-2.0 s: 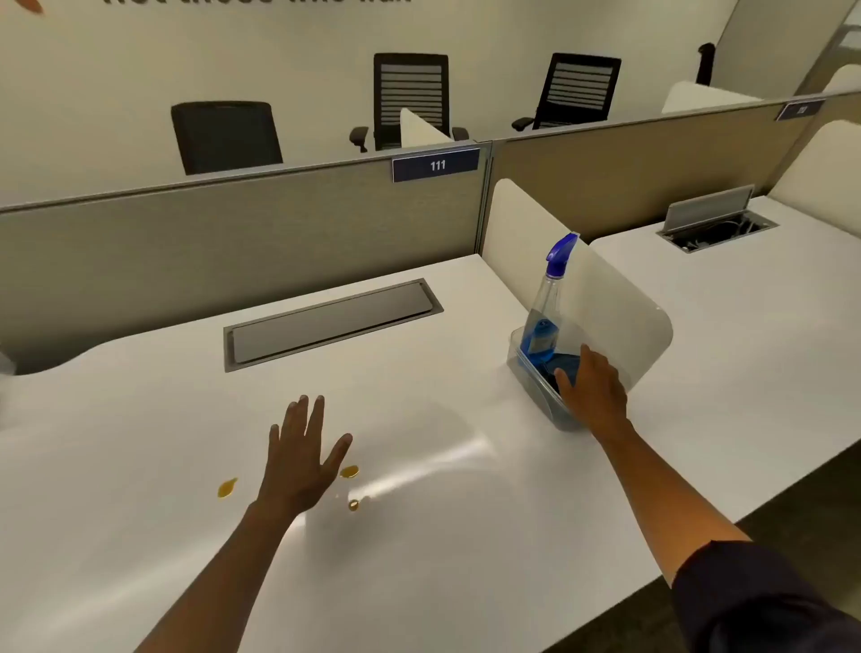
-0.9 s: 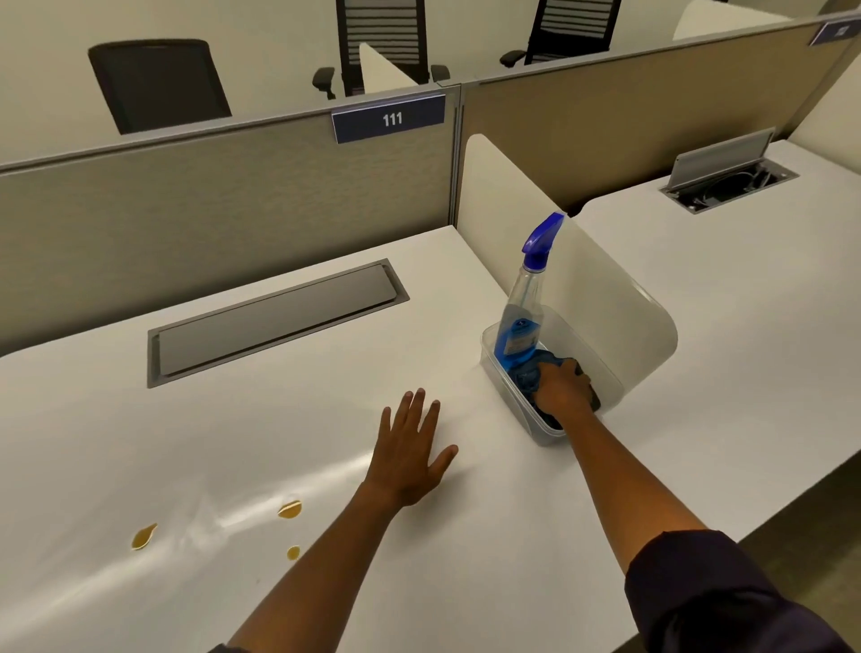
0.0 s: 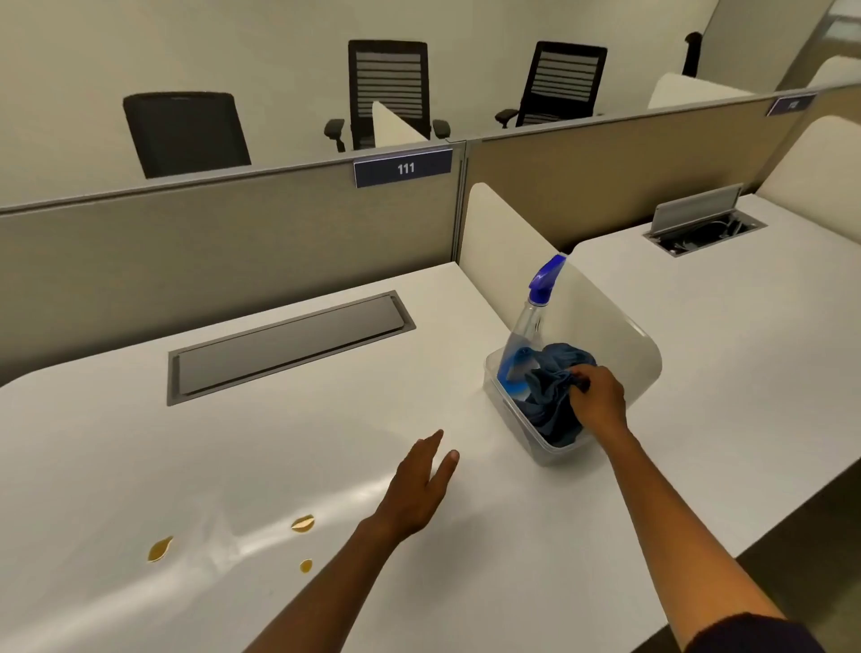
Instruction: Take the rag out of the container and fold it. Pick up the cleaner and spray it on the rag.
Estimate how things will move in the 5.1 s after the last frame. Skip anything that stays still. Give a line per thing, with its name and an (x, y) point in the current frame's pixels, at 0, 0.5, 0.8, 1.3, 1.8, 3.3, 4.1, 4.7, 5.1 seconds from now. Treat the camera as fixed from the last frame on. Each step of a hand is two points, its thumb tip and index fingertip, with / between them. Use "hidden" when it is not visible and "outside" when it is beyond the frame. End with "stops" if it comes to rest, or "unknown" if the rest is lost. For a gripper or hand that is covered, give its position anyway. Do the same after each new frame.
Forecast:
dark blue rag: (553, 390) (533, 371) (428, 389) (310, 538) (312, 557) (407, 514) (385, 503) (365, 460) (340, 447)
left hand: (454, 454)/(440, 429) (435, 455)/(465, 466) (363, 470)/(406, 479) (222, 515)/(304, 506) (221, 536)/(311, 529) (269, 464)/(328, 474) (296, 477)/(383, 480) (290, 442)/(361, 436) (267, 428)/(336, 420)
right hand: (576, 384)/(568, 374) (581, 358)/(587, 334) (485, 372)/(481, 346) (361, 491)/(347, 504) (332, 505)/(343, 486) (431, 518)/(411, 504) (471, 444)/(412, 452) (515, 304)/(569, 288) (523, 297)/(551, 287)

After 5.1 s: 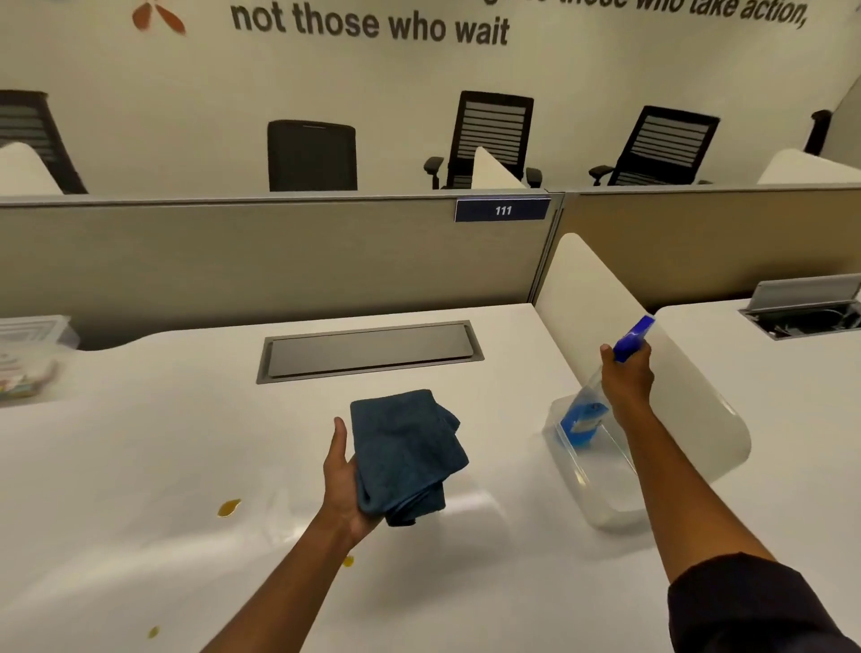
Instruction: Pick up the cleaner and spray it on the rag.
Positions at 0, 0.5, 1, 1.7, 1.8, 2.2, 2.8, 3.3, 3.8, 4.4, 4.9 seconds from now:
dark blue rag: (405, 454) (381, 438) (348, 441) (346, 449) (350, 451) (371, 458) (415, 473) (432, 470) (420, 474) (393, 511) (439, 540)
spray bottle of blue cleaner: (601, 388) (603, 351) (437, 558) (430, 593) (431, 596) (459, 591) (603, 570) (647, 551) (660, 573) stops
left hand: (349, 419)/(405, 428) (327, 405)/(385, 412) (291, 409)/(357, 412) (281, 413)/(352, 416) (286, 414)/(357, 418) (311, 419)/(379, 429) (361, 427)/(424, 442) (378, 422)/(440, 439) (366, 428)/(429, 443) (333, 460)/(397, 476) (255, 489)/(265, 472)
right hand: (604, 350)/(634, 345) (590, 282)/(591, 270) (368, 499)/(370, 484) (347, 559)/(358, 539) (343, 565)/(361, 546) (401, 558)/(415, 534) (595, 538)/(613, 529) (662, 525)/(682, 510) (594, 579)/(644, 604) (441, 509)/(395, 490) (507, 548)/(460, 510)

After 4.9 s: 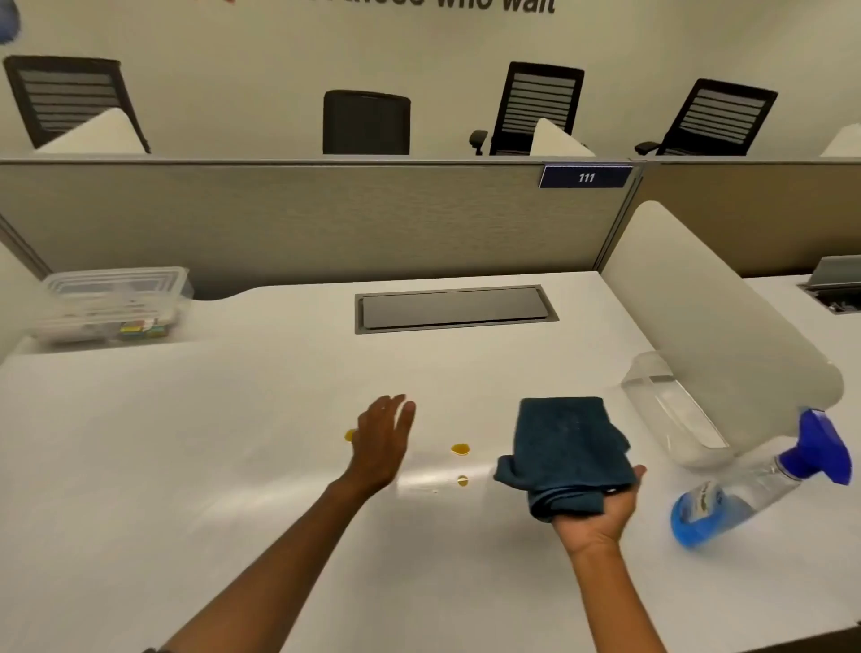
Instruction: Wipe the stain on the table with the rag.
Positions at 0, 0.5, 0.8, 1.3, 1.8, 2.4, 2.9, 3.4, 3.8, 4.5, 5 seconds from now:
dark blue rag: (566, 454) (536, 479) (531, 482) (500, 462) (301, 439) (414, 433) (516, 467) (273, 552) (256, 551) (527, 411) (520, 386)
left hand: (405, 407)/(402, 397) (249, 482)/(230, 448) (250, 476)/(239, 448) (223, 492)/(216, 460) (211, 488)/(201, 454) (212, 490)/(204, 458) (217, 490)/(203, 460) (212, 489)/(197, 461) (209, 489)/(191, 462) (204, 499)/(179, 475) (205, 497)/(179, 473)
right hand: (632, 460)/(586, 429) (518, 484)/(526, 460) (529, 488)/(555, 456) (473, 469)/(501, 431) (270, 456)/(279, 420) (394, 443)/(397, 414) (495, 467)/(505, 444) (237, 591)/(234, 541) (222, 601)/(225, 546) (510, 414)/(520, 393) (497, 386)/(510, 369)

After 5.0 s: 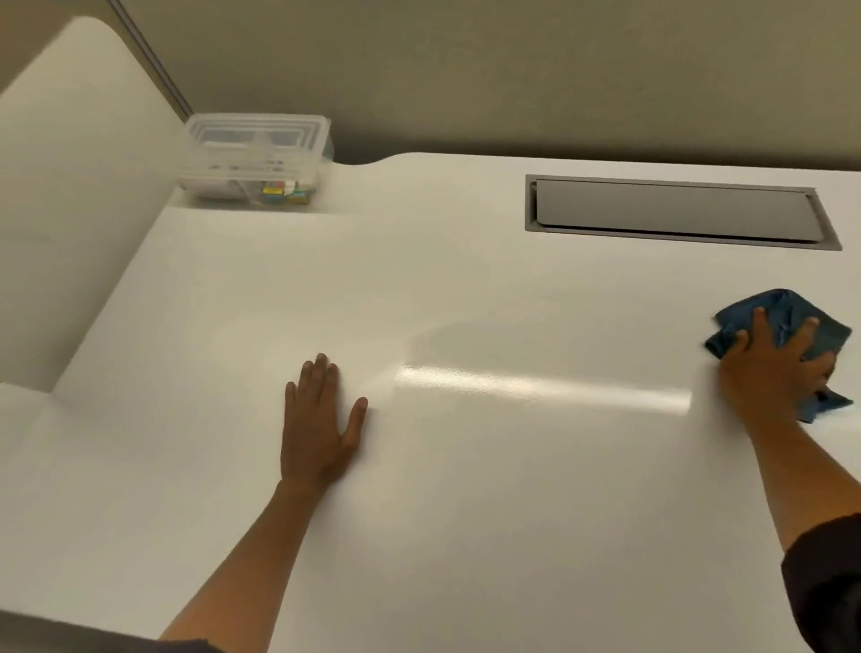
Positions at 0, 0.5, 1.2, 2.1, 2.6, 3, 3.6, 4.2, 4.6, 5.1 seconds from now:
dark blue rag: (779, 346) (416, 324) (319, 533) outside (696, 413) (348, 441) (267, 630) (558, 469) outside (810, 395)
left hand: (357, 403)/(330, 368) (324, 398)/(309, 360) (253, 433)/(233, 404) (342, 402)/(320, 377) (290, 408)/(272, 380) (227, 442)/(215, 414) (227, 446)/(211, 417) (294, 407)/(284, 385) (304, 385)/(296, 390) (287, 374)/(276, 357)
right hand: (739, 338)/(761, 317) (393, 356)/(384, 321) (301, 592)/(280, 554) (839, 503)/outside (657, 410)/(674, 378) (319, 492)/(305, 450) outside (542, 494)/(545, 447) (856, 528)/outside (766, 374)/(800, 366)

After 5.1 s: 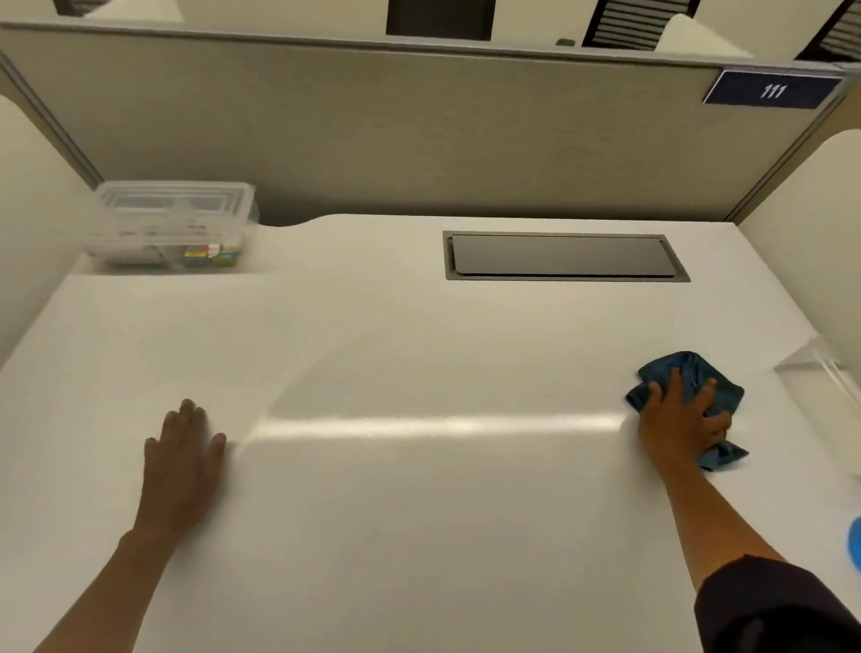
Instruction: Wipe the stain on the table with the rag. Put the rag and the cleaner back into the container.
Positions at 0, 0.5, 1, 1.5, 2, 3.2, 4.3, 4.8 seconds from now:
dark blue rag: (687, 401) (446, 321) (231, 467) (222, 622) (365, 613) (740, 460) outside outside
left hand: (219, 441)/(204, 425) (212, 440)/(195, 412) (164, 422)/(163, 402) (186, 431)/(177, 416) (259, 429)/(238, 399) (479, 403)/(470, 374) (819, 395)/(811, 390) outside
right hand: (653, 388)/(677, 378) (419, 331)/(427, 306) (199, 531)/(184, 504) outside/(175, 650) outside (773, 461)/(733, 429) outside outside

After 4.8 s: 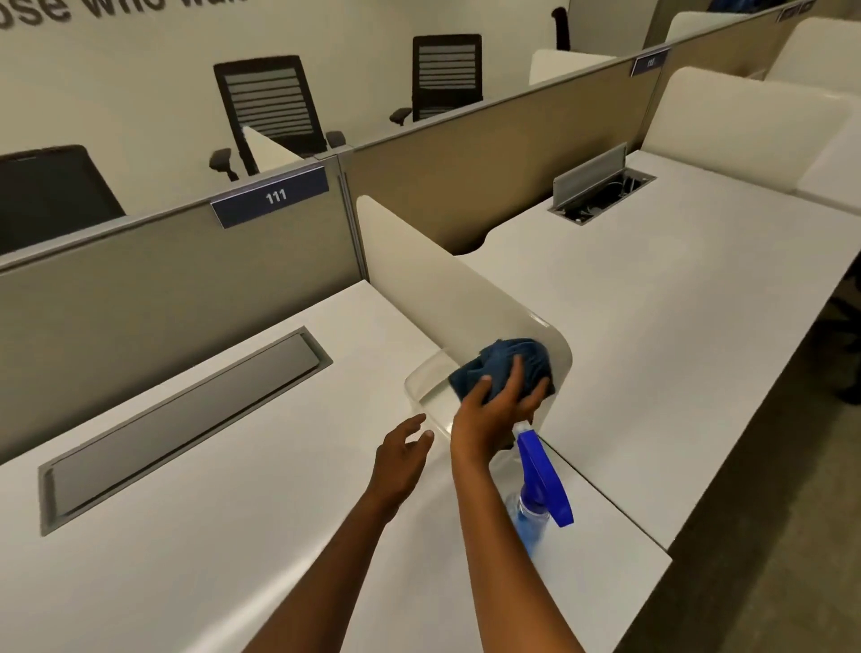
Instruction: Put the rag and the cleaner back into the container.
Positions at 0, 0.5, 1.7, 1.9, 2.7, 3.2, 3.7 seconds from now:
dark blue rag: (503, 373) (483, 403) (479, 422) stops
spray bottle of blue cleaner: (534, 499) (534, 499) (534, 499) (523, 510) (466, 326) (446, 341) (431, 336)
left hand: (428, 429)/(425, 413) (444, 434)/(428, 406) (464, 459)/(435, 409) (471, 461)/(439, 412) (460, 460)/(437, 412) (460, 464)/(438, 412) (438, 462)/(412, 411)
right hand: (486, 378)/(515, 359) (458, 419)/(483, 407) (543, 553)/(577, 515) (523, 533)/(540, 487) (463, 314)/(483, 290) (438, 322)/(458, 310) (433, 339)/(450, 331)

